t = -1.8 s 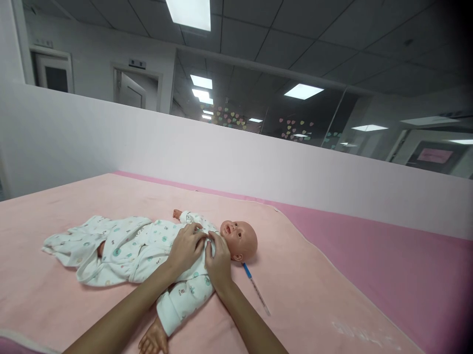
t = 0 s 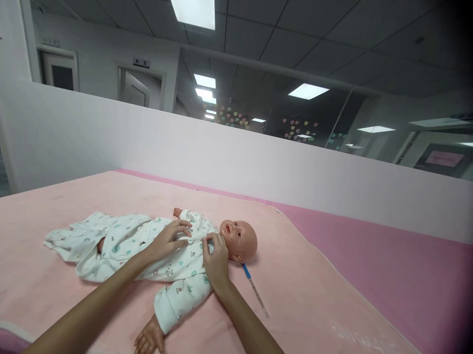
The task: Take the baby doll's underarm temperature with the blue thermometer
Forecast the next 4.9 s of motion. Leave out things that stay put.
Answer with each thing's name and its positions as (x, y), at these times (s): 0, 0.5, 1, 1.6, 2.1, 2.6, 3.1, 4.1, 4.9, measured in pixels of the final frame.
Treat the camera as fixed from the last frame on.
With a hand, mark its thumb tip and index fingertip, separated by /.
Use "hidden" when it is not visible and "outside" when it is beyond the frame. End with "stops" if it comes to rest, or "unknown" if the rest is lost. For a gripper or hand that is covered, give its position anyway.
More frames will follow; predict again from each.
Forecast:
blue-tipped thermometer: (256, 290) (256, 290) (256, 290) (256, 290) (256, 290) (256, 290) (256, 290) (255, 296) (238, 240)
left hand: (189, 240)/(191, 241) (188, 232)/(191, 234) (186, 248)/(190, 237) (168, 241)/(174, 236) (167, 240)/(172, 238) (168, 240)/(171, 238) (167, 238)/(169, 240) (186, 276)/(195, 265) (187, 226)/(190, 230)
right hand: (207, 239)/(205, 243) (207, 238)/(205, 243) (213, 241)/(205, 235) (177, 240)/(176, 237) (181, 238)/(179, 238) (181, 235)/(179, 236) (180, 236)/(179, 237) (262, 297)/(255, 303) (235, 232)/(235, 240)

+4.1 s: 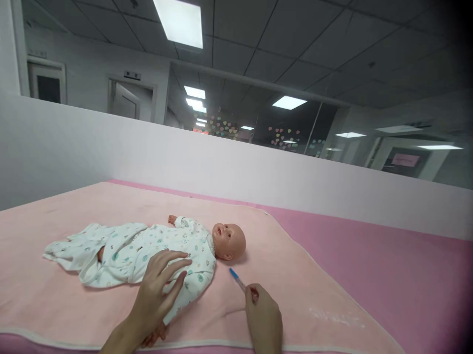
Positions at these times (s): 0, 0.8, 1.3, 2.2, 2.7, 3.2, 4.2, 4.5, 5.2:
blue-tipped thermometer: (243, 287) (224, 236) (244, 274) (234, 285) stops
left hand: (182, 272)/(190, 262) (182, 231)/(184, 235) (200, 237)/(202, 236) (198, 236)/(202, 239) (197, 244)/(207, 237) (200, 240)/(204, 238) (180, 241)/(184, 240) (182, 243)/(188, 241) (181, 240)/(187, 239)
right hand: (249, 288)/(244, 294) (222, 230)/(223, 237) (247, 271)/(244, 274) (203, 240)/(197, 230) (207, 242)/(201, 230) (206, 241)/(200, 232) (192, 240)/(189, 241) (193, 240)/(192, 243) (193, 240)/(192, 243)

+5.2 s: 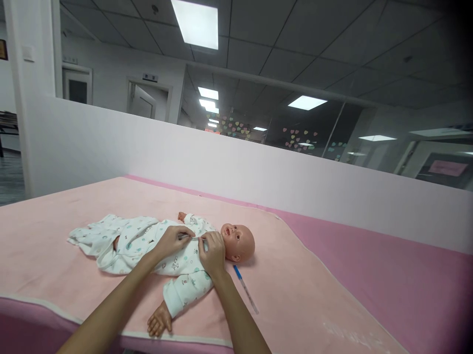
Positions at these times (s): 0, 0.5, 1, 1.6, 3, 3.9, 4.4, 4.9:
blue-tipped thermometer: (246, 289) (246, 289) (246, 289) (246, 289) (246, 289) (246, 289) (247, 266) hidden
left hand: (190, 237)/(196, 237) (192, 237)/(195, 239) (193, 237)/(194, 237) (172, 240)/(175, 242) (174, 240)/(175, 242) (209, 238)/(210, 238) (202, 222)/(203, 224) (202, 223)/(203, 227)
right hand: (202, 238)/(201, 242) (202, 238)/(201, 242) (202, 239)/(200, 242) (204, 238)/(203, 242) (205, 238)/(203, 242) (244, 250)/(241, 262) (252, 272)/(249, 280) (209, 230)/(204, 234)

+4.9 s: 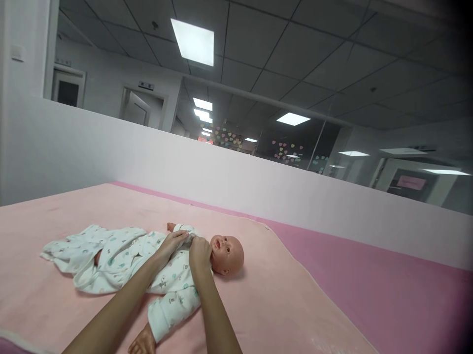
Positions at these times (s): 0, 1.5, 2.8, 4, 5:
left hand: (192, 235)/(193, 239) (188, 244)/(188, 230) (190, 248)/(189, 230) stops
right hand: (199, 242)/(193, 246) (199, 251)/(195, 252) (237, 241)/(232, 236) (237, 241)/(235, 235) (236, 241)/(231, 242)

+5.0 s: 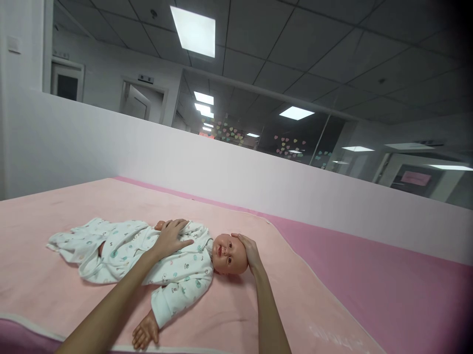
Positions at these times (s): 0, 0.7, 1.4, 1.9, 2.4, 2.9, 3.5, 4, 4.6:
blue-tipped thermometer: hidden hidden hidden hidden hidden hidden (220, 232) (204, 228) (241, 238)
left hand: (192, 240)/(190, 224) (193, 246)/(195, 225) (188, 230)/(190, 227) (191, 231)/(190, 233) (191, 232)/(191, 234) (191, 233)/(191, 234) (194, 242)/(196, 245) (184, 230)/(187, 224) (190, 230)/(193, 230)
right hand: (238, 234)/(232, 235) (240, 234)/(236, 236) (195, 245)/(192, 241) (197, 244)/(194, 238) (196, 243)/(194, 240) (197, 243)/(195, 239) (237, 231)/(239, 226) (221, 234)/(218, 232) (244, 231)/(240, 233)

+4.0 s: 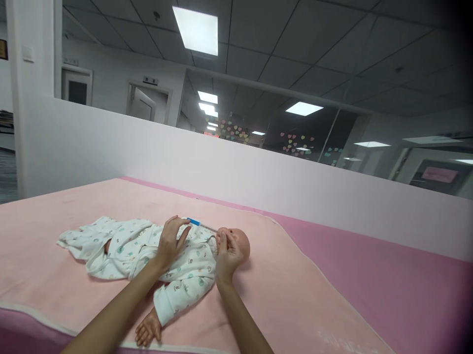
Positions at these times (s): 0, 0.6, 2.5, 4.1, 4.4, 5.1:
blue-tipped thermometer: (207, 227) (244, 238) (244, 297) (237, 287) stops
right hand: (224, 233)/(221, 231) (247, 230)/(244, 233) (255, 308)/(255, 316) (242, 294)/(240, 303) (238, 290)/(235, 293) (208, 241)/(204, 241)

